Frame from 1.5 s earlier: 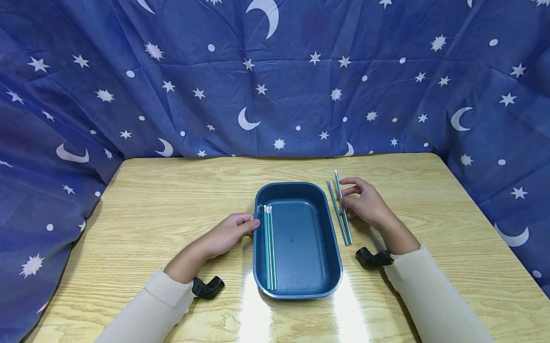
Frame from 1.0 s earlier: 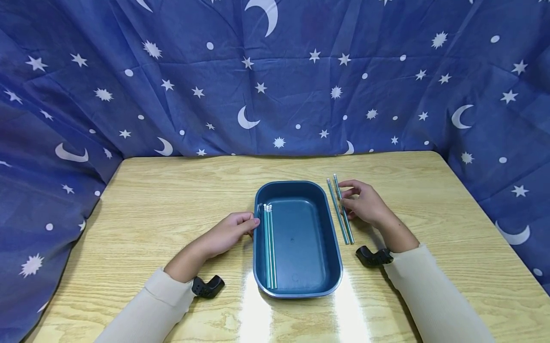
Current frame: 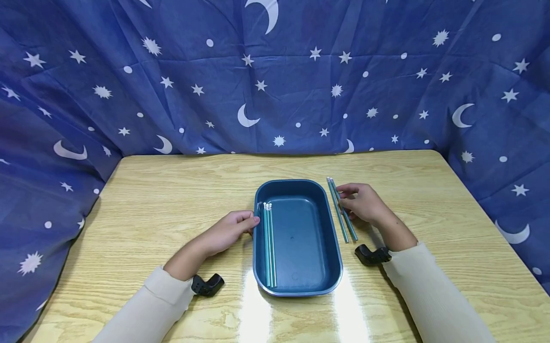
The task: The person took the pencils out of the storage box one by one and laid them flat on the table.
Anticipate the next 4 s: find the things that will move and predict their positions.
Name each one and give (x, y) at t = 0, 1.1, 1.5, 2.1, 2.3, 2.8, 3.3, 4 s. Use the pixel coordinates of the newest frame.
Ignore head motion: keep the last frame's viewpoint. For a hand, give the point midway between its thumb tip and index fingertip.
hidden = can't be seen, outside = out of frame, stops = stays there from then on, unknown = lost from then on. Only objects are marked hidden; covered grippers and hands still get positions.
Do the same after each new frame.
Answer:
right hand: (337, 195) (336, 195) (336, 195) (335, 193) (335, 191) (333, 187) (333, 184) (330, 183)

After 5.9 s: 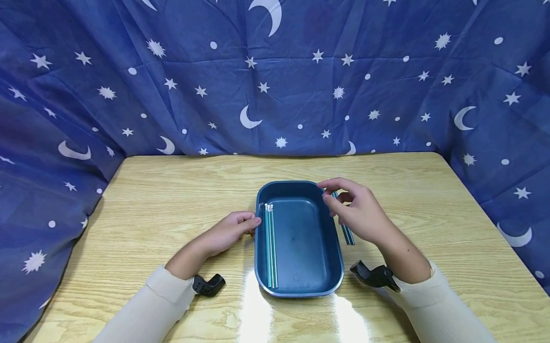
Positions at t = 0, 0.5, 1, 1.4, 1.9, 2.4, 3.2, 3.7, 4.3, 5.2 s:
right hand: (319, 191) (317, 194) (315, 197) (306, 194) (291, 189) (282, 188) (270, 189) (267, 191) (267, 194) (267, 207)

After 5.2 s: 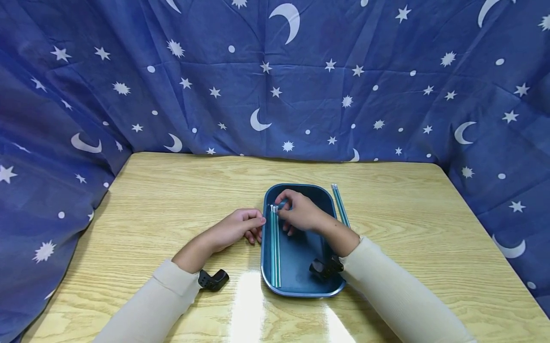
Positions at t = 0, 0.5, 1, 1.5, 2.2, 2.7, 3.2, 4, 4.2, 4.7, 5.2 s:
teal pencil with white eraser: (278, 246) (278, 245) (279, 246) (280, 246) (282, 246) (288, 247) (288, 246) (287, 243) (287, 242) (285, 241) (290, 235)
right hand: (275, 208) (276, 218) (274, 221) (275, 219) (276, 219) (277, 220) (277, 219) (277, 214) (277, 213) (276, 211) (282, 203)

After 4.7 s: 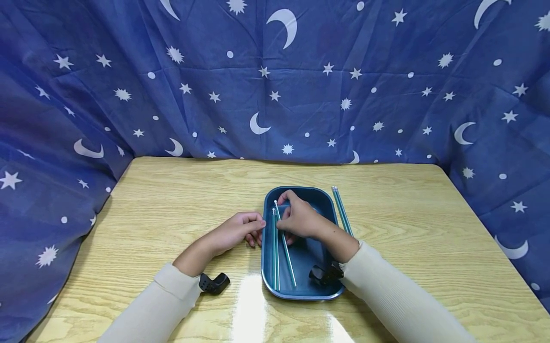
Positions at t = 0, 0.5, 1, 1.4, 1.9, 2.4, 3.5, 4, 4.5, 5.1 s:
teal pencil with white eraser: (285, 244) (290, 238) (305, 229) (316, 223) (327, 220) (335, 220) (349, 210) stops
right hand: (276, 214) (282, 205) (297, 195) (310, 188) (320, 185) (330, 186) (345, 183) (349, 185) (350, 187) (350, 190)

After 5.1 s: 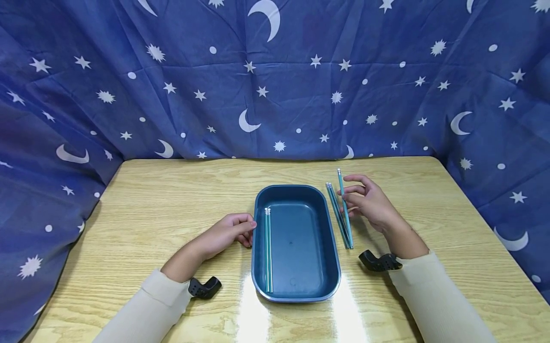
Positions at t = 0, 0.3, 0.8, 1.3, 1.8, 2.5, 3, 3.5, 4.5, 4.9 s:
right hand: (343, 187) (344, 187) (344, 190) (343, 192) (343, 194) (341, 197) (340, 198) stops

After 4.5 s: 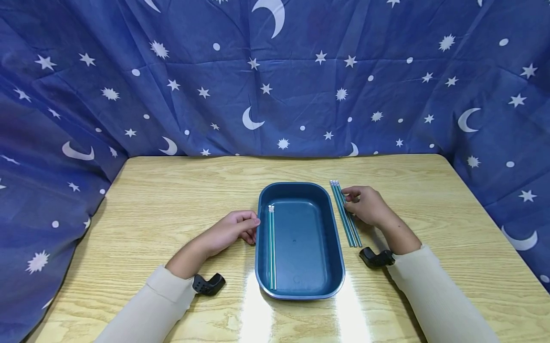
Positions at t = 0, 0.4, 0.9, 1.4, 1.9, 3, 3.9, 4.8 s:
right hand: (343, 198) (342, 198) (343, 195) (341, 189) (338, 188) (334, 188) (316, 205) (301, 212)

